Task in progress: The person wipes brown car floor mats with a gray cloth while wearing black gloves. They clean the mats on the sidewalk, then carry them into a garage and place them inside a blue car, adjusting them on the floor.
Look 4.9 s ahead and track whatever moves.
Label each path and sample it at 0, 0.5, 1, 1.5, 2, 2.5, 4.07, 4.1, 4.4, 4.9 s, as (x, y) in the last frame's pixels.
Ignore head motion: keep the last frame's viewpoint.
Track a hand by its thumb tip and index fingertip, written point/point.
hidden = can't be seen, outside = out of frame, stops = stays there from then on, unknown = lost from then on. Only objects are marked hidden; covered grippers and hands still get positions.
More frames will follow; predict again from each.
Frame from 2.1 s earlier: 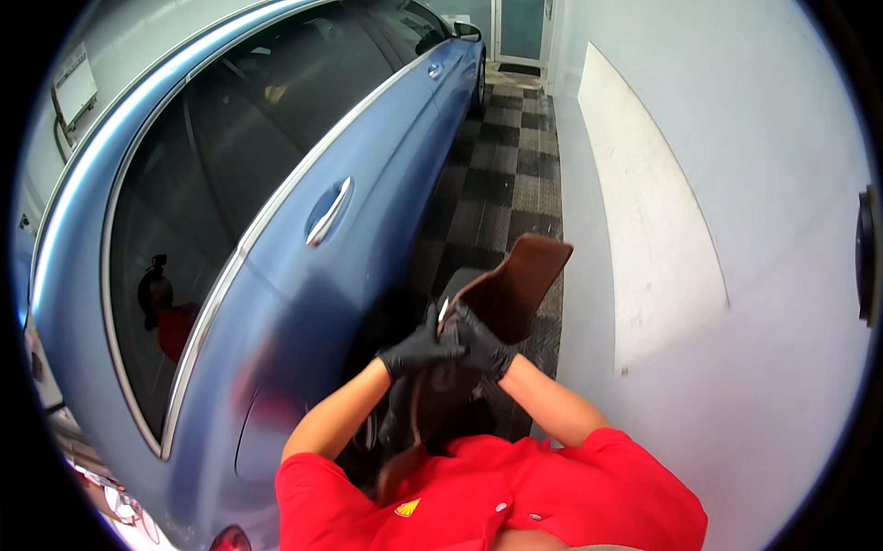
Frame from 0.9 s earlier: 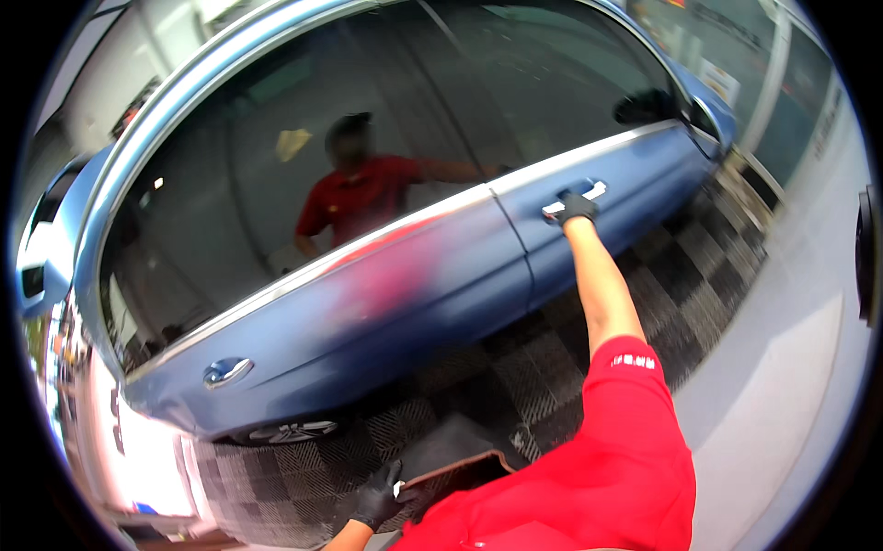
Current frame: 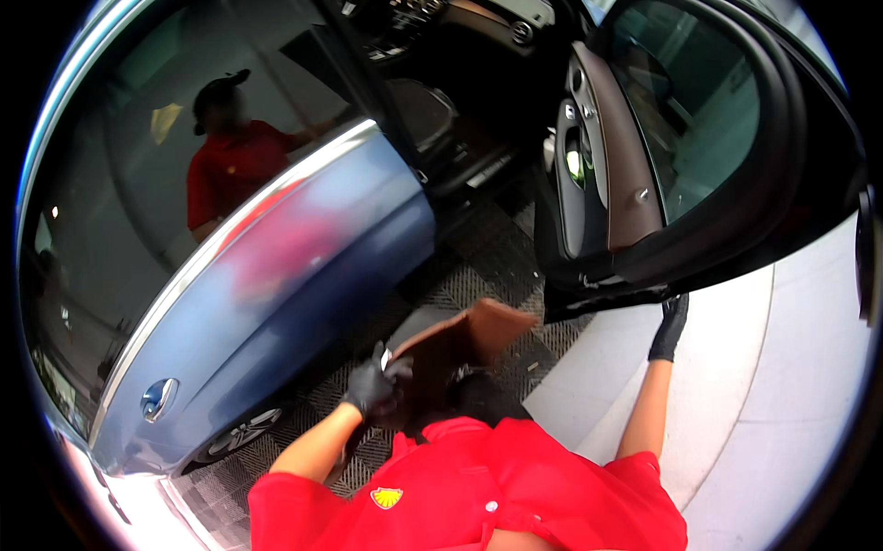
brown car floor mat: (441, 361) (495, 210) (487, 123) (472, 81) (465, 82) (461, 85) (458, 51) stops
gray cloth: (397, 375) (475, 202) (500, 81) (485, 41) (465, 55) (459, 68) (475, 59) stops
blue car front door: (637, 186) (653, 198) (649, 200) (627, 173) (627, 173) (627, 173) (606, 173) (608, 176) (616, 172) (613, 166)
left hand: (392, 370)/(383, 344) (439, 238)/(424, 226) (420, 156)/(413, 151) (418, 104)/(416, 97) (407, 89)/(404, 86) (419, 105)/(418, 106) (404, 120)/(416, 122) (404, 126)/(418, 127) (439, 208)/(440, 209) (433, 229)/(430, 231)
right hand: (682, 299)/(681, 285) (715, 313)/(713, 299) (673, 315)/(666, 311) (498, 166)/(488, 168) (483, 139)/(483, 140) (488, 145)/(484, 147) (587, 131)/(590, 124) (590, 132)/(593, 125) (594, 141)/(594, 129) (596, 146)/(595, 131)

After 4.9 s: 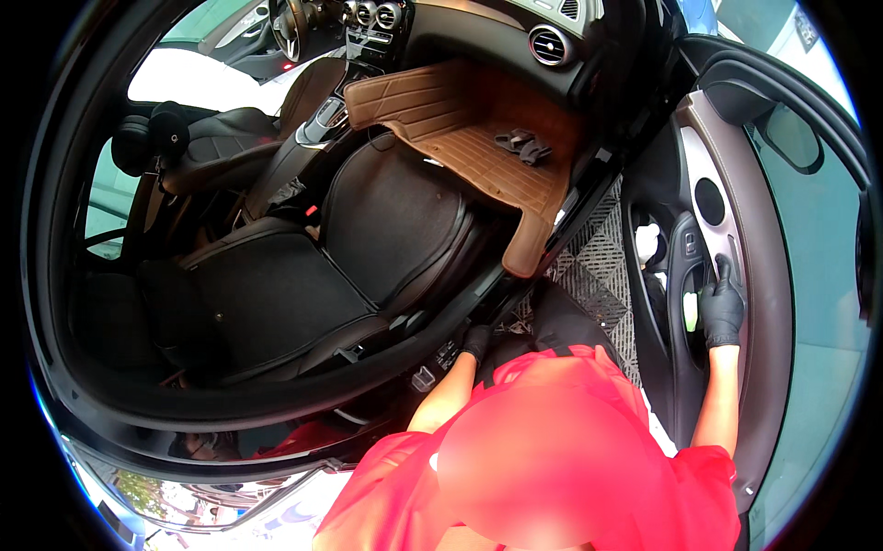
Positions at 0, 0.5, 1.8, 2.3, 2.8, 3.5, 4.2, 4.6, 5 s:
brown car floor mat: (476, 145) (476, 145) (476, 114) (458, 121) (466, 123) (470, 123) (442, 101) (448, 98) (475, 107)
blue car front door: (728, 282) (742, 257) stops
left hand: (493, 330)/(489, 326) (456, 226)/(457, 225) (456, 168)/(427, 157) (463, 164)/(428, 152) (444, 175)/(436, 168) (460, 157)/(435, 131) (465, 150)/(438, 125) (461, 127)/(442, 112) (479, 143)/(452, 131)
right hand: (717, 286)/(722, 255) (623, 256)/(637, 230) (561, 210)/(560, 209) (565, 199)/(566, 196) (569, 200)/(568, 198) (579, 204)/(583, 196) (463, 187)/(480, 154) (483, 177)/(484, 174) (493, 171)/(497, 167)

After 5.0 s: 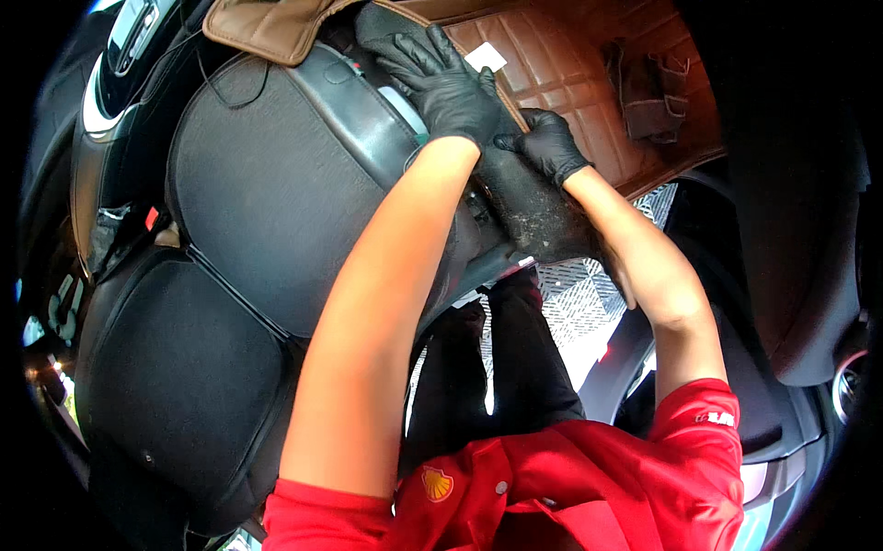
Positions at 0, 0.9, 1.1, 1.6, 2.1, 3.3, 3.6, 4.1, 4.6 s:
brown car floor mat: (566, 96) (526, 99) (534, 92) (547, 80) (550, 84) (504, 50) (489, 12) (501, 19) (502, 32)
left hand: (491, 67)/(433, 27) (398, 70)/(378, 71) (412, 94)/(400, 93) (415, 74)/(425, 79) (422, 80)/(435, 82) (578, 25)/outside outside outside outside
right hand: (501, 140)/(509, 123) (594, 163)/(622, 150) (616, 174)/(634, 166) (647, 123)/(638, 125) (625, 138)/(625, 137) (391, 93)/(389, 60) (286, 46)/(260, 40) (313, 18)/(310, 11) (375, 24)/outside

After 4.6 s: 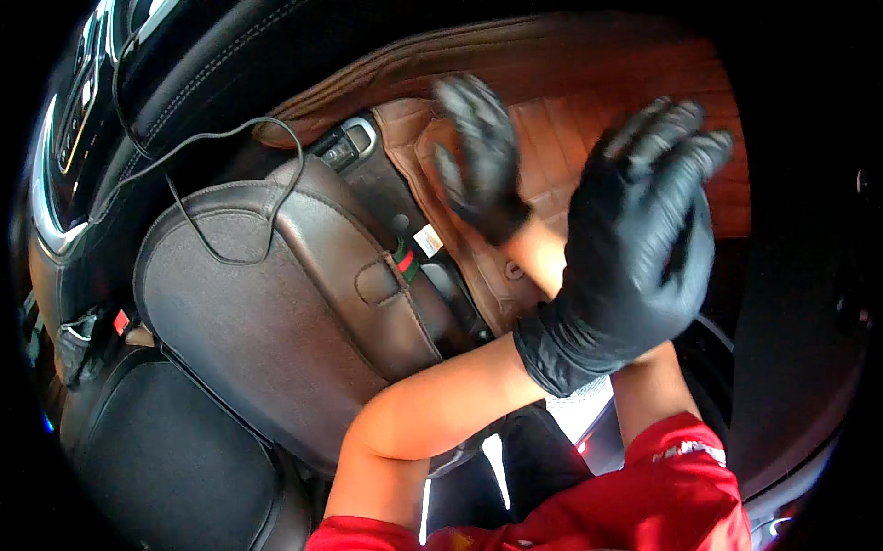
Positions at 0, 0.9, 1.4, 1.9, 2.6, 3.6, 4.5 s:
brown car floor mat: (555, 158) (565, 219) (567, 222) (549, 177) (582, 196) (582, 196) hidden
gray cloth: (669, 162) (669, 162) (669, 162) (669, 162) (652, 142) (495, 439) hidden
left hand: (685, 205)/(711, 146) (542, 446)/(549, 431) (446, 382)/(437, 372) (453, 388)/(449, 379) (344, 393)/(310, 340) (557, 504)/(565, 492) (429, 513)/(431, 509)
right hand: (423, 140)/(430, 80) (487, 374)/(482, 352) (489, 378)/(490, 358) (462, 384)/(467, 366) (646, 161)/(662, 147) (528, 445)/(526, 438) (356, 510)/(346, 504)

